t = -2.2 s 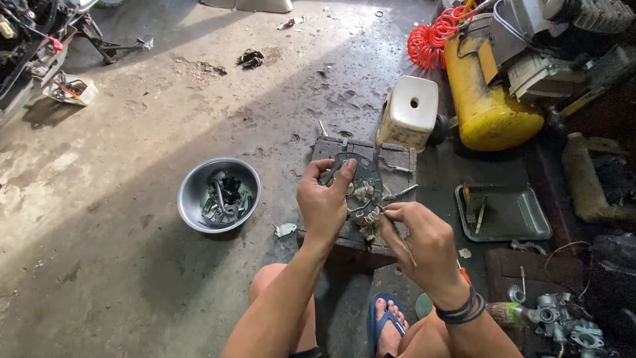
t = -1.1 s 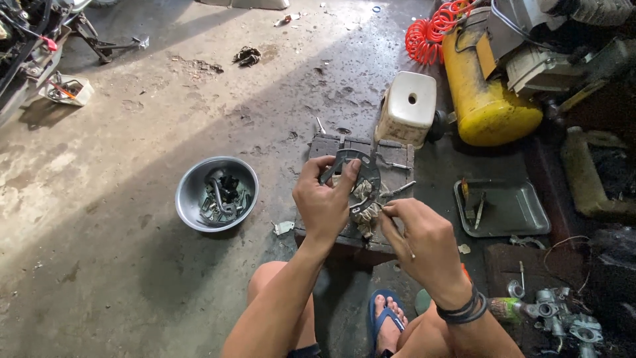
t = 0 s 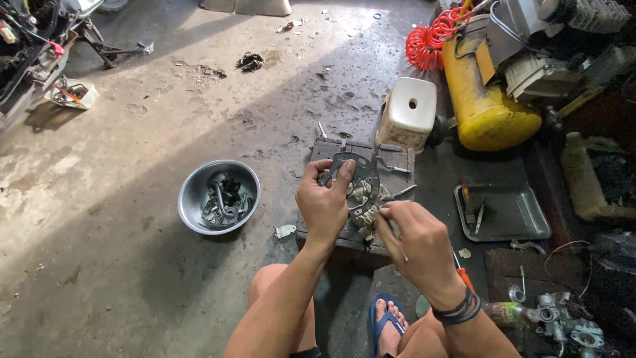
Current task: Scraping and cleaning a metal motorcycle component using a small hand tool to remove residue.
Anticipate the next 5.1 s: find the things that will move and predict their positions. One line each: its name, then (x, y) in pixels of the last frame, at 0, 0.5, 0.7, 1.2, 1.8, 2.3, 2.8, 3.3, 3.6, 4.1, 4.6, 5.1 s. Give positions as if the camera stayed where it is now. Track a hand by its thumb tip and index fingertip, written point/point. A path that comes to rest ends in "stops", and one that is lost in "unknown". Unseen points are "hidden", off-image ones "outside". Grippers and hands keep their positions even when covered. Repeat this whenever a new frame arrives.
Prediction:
round gray metal ring plate: (351, 184) (350, 184) (349, 184) (348, 186) (349, 184) (364, 192) (372, 200) (388, 211) (376, 204) (372, 204) stops
thin metal scraping tool: (393, 235) (389, 236) (388, 237) (389, 237) (389, 237) (427, 209) (427, 207) (445, 197) (436, 218) (429, 218) stops
left hand: (350, 163)/(336, 166) (354, 165)/(338, 170) (355, 162)/(338, 167) (348, 165)/(335, 168) (350, 164)/(335, 166) (354, 166)/(347, 176) (357, 180)/(356, 174) (391, 196)/(380, 181) (377, 182)/(366, 178) stops
right hand: (377, 218)/(382, 218) (371, 223)/(374, 226) (372, 224)/(374, 225) (373, 227)/(376, 222) (372, 230)/(373, 222) (409, 194)/(410, 192) (407, 189)/(411, 188) (432, 176)/(431, 176) (415, 195)/(424, 198) (408, 196)/(412, 201) (408, 197)/(411, 200) (405, 200)/(408, 203)

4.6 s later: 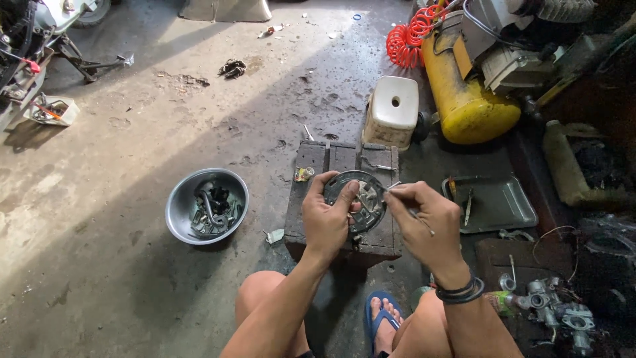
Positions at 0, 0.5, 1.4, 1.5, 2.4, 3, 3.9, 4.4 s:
round gray metal ring plate: (354, 203) (353, 206) (350, 210) (349, 211) (346, 213) (348, 212) (343, 210) (347, 206)
thin metal scraping tool: (410, 212) (409, 214) (409, 217) (402, 223) (404, 221) (402, 225) (395, 223) (434, 218)
right hand: (387, 194)/(391, 197) (385, 197)/(388, 200) (386, 207)/(389, 207) (383, 219)/(386, 219) (383, 212)/(383, 212) (383, 220)/(383, 222) (378, 213)/(380, 217) (407, 198)/(414, 199)

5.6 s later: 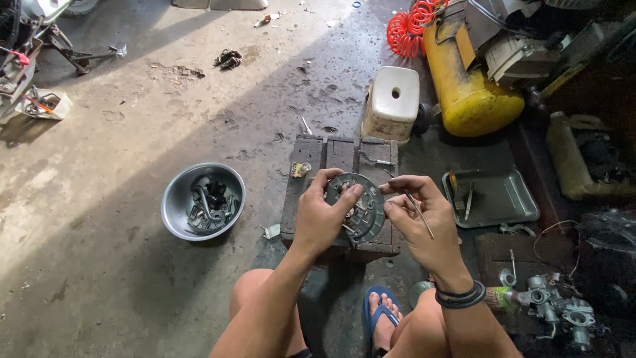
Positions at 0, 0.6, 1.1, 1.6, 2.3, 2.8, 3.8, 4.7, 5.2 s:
round gray metal ring plate: (354, 207) (337, 207) (332, 207) (332, 208) (335, 210) (336, 210) (344, 200) (351, 200) (349, 199)
thin metal scraping tool: (418, 213) (422, 217) (393, 227) (395, 228) (394, 228) (399, 226) (409, 228) (409, 221) (407, 220)
left hand: (362, 189)/(344, 176) (352, 186)/(338, 171) (345, 187)/(332, 173) (348, 187)/(335, 172) (354, 193)/(342, 176) (355, 190)/(342, 176) (361, 200)/(350, 190) stops
right hand: (388, 204)/(394, 184) (406, 198)/(390, 192) (366, 220)/(373, 217) (367, 220)/(372, 219) (369, 219)/(373, 219) (372, 216)/(375, 217) (380, 209)/(386, 214) (381, 201)/(386, 207) (379, 199)/(384, 205)

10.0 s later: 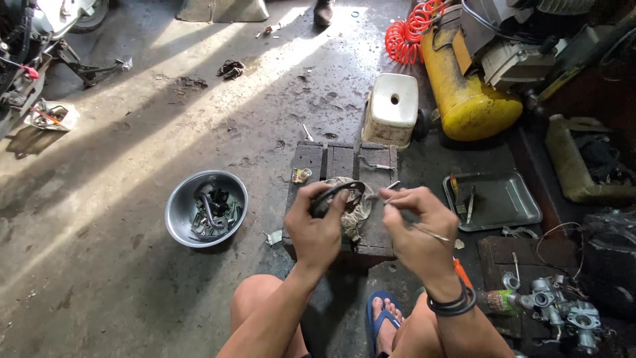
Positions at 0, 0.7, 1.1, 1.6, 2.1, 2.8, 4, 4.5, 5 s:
round gray metal ring plate: (337, 199) (356, 212) (358, 223) (357, 224) (362, 232) (359, 226) (361, 230) (347, 218) (339, 219)
thin metal scraping tool: (411, 223) (424, 211) (412, 210) (412, 212) (416, 212) (416, 212) (417, 207) (413, 232) (404, 247)
left hand: (346, 191)/(333, 188) (344, 186)/(341, 185) (351, 191)/(351, 192) (353, 191)/(354, 195) (362, 198)/(362, 201) (354, 189)/(355, 196) (355, 196)/(354, 199) (349, 190)/(343, 183) (346, 192)/(339, 186)
right hand: (385, 204)/(388, 211) (405, 201)/(406, 200) (392, 201)/(390, 201) (386, 203)/(387, 201) (389, 208)/(392, 201) (386, 202)/(393, 204) (393, 201)/(394, 197) (379, 219)/(389, 215) (370, 233)/(378, 237)

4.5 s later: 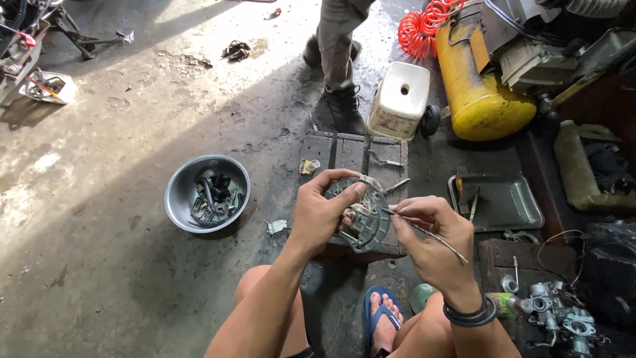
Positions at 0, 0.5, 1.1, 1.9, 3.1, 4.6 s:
thin metal scraping tool: (427, 233) (419, 247) (425, 235) (425, 241) (418, 237) (416, 248)
right hand: (392, 217)/(403, 213) (384, 231)/(392, 235) (394, 225)/(400, 226) (388, 233)/(395, 236) (386, 229)/(392, 229) (386, 232)/(395, 243)

